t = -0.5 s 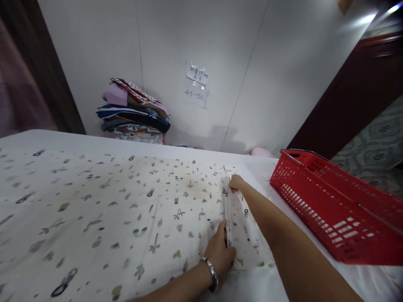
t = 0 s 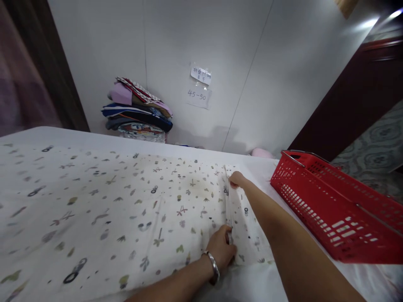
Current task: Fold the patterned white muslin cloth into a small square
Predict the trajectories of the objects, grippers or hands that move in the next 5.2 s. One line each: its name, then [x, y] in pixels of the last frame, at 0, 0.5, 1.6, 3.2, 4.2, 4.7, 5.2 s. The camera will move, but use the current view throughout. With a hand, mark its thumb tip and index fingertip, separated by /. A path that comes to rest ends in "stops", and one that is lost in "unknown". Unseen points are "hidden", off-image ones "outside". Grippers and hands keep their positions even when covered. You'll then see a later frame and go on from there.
patterned white muslin cloth: [123, 218] [124, 220] [123, 216] [133, 207] [156, 202] [172, 197] [170, 198]
left hand: [233, 250]/[234, 233] [234, 252]/[231, 246] [234, 252]/[231, 237] [228, 255]/[228, 245] unknown

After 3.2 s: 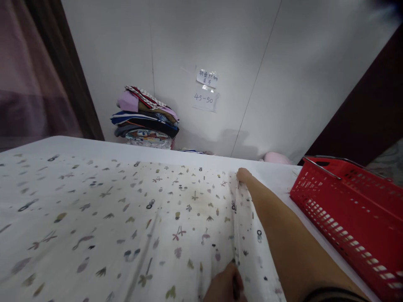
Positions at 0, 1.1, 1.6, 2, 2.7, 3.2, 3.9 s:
patterned white muslin cloth: [123, 226] [155, 216] [169, 214] [167, 216] [166, 225] [157, 223] [163, 209]

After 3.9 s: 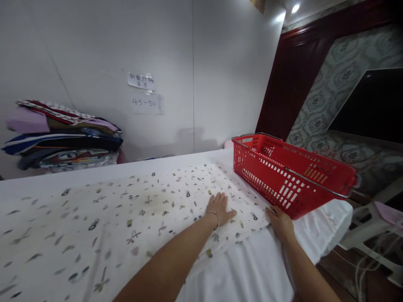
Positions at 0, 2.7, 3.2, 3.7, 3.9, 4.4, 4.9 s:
patterned white muslin cloth: [110, 228] [83, 257] [70, 263] [30, 283] [9, 287] outside outside

